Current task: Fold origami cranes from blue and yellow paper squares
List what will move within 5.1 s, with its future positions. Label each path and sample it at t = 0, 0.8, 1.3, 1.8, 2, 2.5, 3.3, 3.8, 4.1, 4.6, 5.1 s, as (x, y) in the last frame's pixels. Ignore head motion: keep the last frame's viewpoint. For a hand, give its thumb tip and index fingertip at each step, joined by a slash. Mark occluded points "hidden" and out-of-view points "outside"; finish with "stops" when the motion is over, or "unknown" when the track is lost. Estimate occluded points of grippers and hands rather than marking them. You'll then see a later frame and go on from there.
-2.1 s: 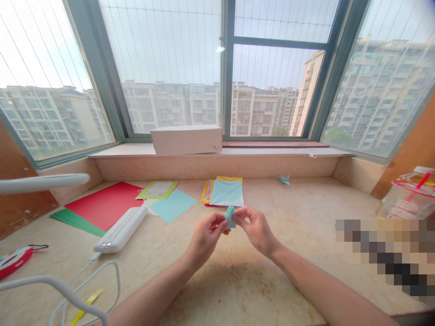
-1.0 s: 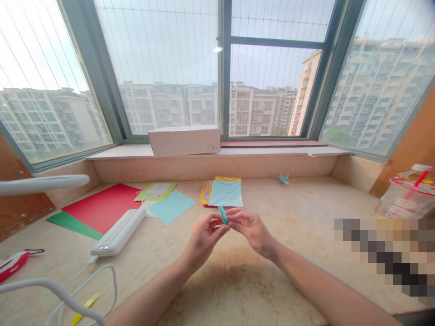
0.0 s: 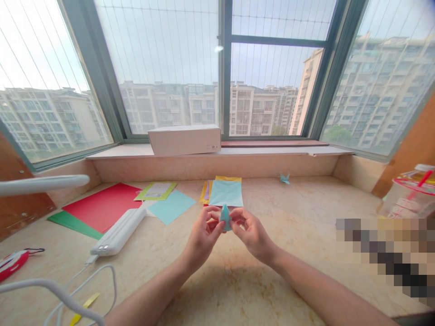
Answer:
left hand: (226, 221)/(222, 213) (229, 227)/(231, 210) (230, 227)/(231, 214) (229, 225)/(226, 208) (229, 225)/(231, 215) (225, 219)/(229, 221) (227, 221)/(224, 211) (227, 223)/(228, 226) (223, 220)/(227, 224) (224, 226)/(225, 230) (225, 226)/(228, 216)
right hand: (230, 222)/(230, 217) (231, 222)/(229, 207) (232, 222)/(229, 208) (232, 223)/(231, 219) (232, 223)/(230, 221) (232, 224)/(228, 220) (229, 223)/(231, 219) (230, 222)/(228, 222) (232, 223)/(228, 224) (229, 230)/(224, 227) (238, 231)/(226, 219)

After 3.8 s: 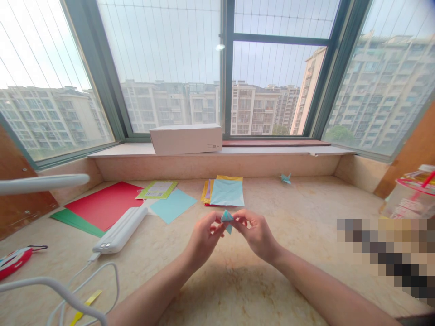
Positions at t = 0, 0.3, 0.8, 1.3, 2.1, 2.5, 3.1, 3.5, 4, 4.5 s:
light blue origami crane: (228, 220) (225, 223) (227, 224) (229, 223) (226, 227) (231, 223) (228, 222) (229, 222) (231, 226) (225, 231)
left hand: (228, 222)/(230, 225) (224, 219)/(229, 223) (226, 225)/(227, 230) (226, 225)/(230, 216) (227, 224)/(225, 228) (229, 227)/(228, 226) (228, 224)/(225, 229) (227, 222)/(223, 212) (231, 224)/(232, 225) (225, 217)/(229, 221)
right hand: (232, 221)/(229, 221) (234, 223)/(230, 224) (230, 229)/(226, 226) (239, 230)/(228, 219) (231, 241)/(224, 229) (234, 221)/(230, 221) (232, 223)/(229, 224) (231, 222)/(234, 217) (231, 219)/(232, 214) (230, 244)/(224, 229)

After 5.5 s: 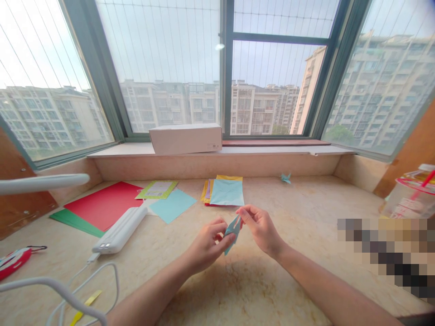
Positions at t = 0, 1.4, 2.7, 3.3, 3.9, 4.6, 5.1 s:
light blue origami crane: (233, 232) (227, 226) (223, 227) (221, 227) (227, 225) (228, 219) (227, 221)
left hand: (236, 235)/(234, 244) (229, 222)/(229, 228) (229, 223)/(229, 227) (229, 224)/(228, 230) (230, 225)/(230, 228) (231, 222)/(227, 222) (229, 221)/(228, 214)
right hand: (239, 212)/(236, 218) (235, 221)/(233, 216) (231, 226)/(230, 225) (230, 223)/(228, 228) (234, 219)/(232, 223) (237, 217)/(235, 221) (234, 222)/(231, 227)

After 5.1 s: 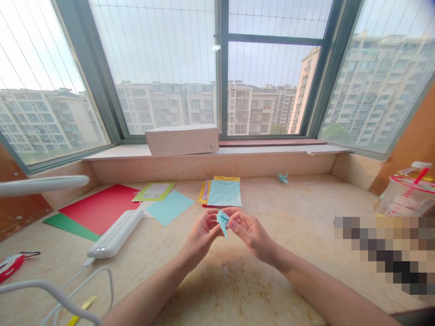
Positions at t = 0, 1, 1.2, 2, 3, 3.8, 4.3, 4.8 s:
light blue origami crane: (224, 222) (227, 228) (228, 225) (225, 223) (229, 221) (234, 222) (234, 221) (227, 220)
left hand: (226, 223)/(224, 215) (227, 231)/(226, 237) (226, 226)/(224, 236) (226, 225)/(223, 233) (225, 224)/(224, 232) (229, 229)/(227, 237) (227, 227)/(227, 235) (226, 224)/(227, 234)
right hand: (230, 223)/(227, 229) (229, 225)/(227, 218) (231, 222)/(228, 219) (232, 223)/(227, 225) (238, 209)/(229, 218) (240, 212)/(239, 207) (238, 211)/(238, 208) (234, 219)/(232, 216)

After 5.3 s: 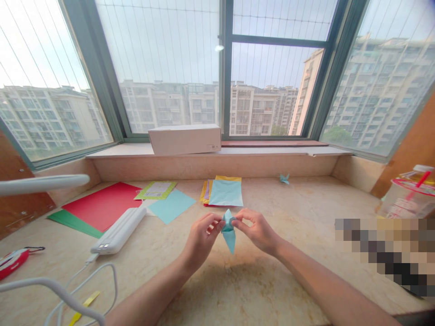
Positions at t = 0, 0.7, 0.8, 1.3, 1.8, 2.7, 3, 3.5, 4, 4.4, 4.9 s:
light blue origami crane: (228, 229) (230, 231) (229, 230) (230, 230) (229, 228) (235, 219) (236, 220) (223, 211) (228, 225) stops
left hand: (224, 221)/(226, 225) (221, 219)/(223, 221) (220, 218)/(221, 220) (231, 226)/(226, 217) (229, 227)/(226, 229) (234, 229)/(228, 217) (236, 231)/(230, 217) (216, 210)/(213, 203) (221, 215)/(218, 207) (219, 213)/(220, 209) (223, 219)/(225, 220)
right hand: (232, 222)/(230, 225) (234, 222)/(230, 227) (234, 220)/(230, 225) (233, 223)/(229, 224) (235, 216)/(231, 220) (241, 206)/(241, 205) (242, 206)/(242, 204) (237, 216)/(236, 213) (239, 217)/(232, 211) (235, 224)/(230, 224) (235, 223)/(231, 220)

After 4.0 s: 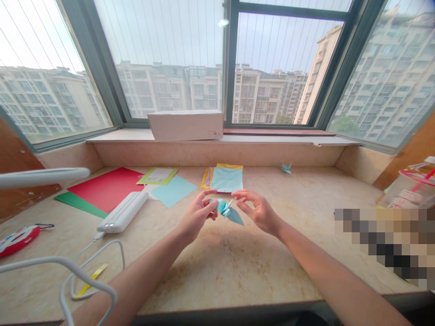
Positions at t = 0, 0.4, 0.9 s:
left hand: (221, 200)/(218, 193) (219, 199)/(219, 195) (223, 204)/(225, 206)
right hand: (239, 203)/(232, 197) (234, 209)/(230, 209) (235, 208)/(231, 206)

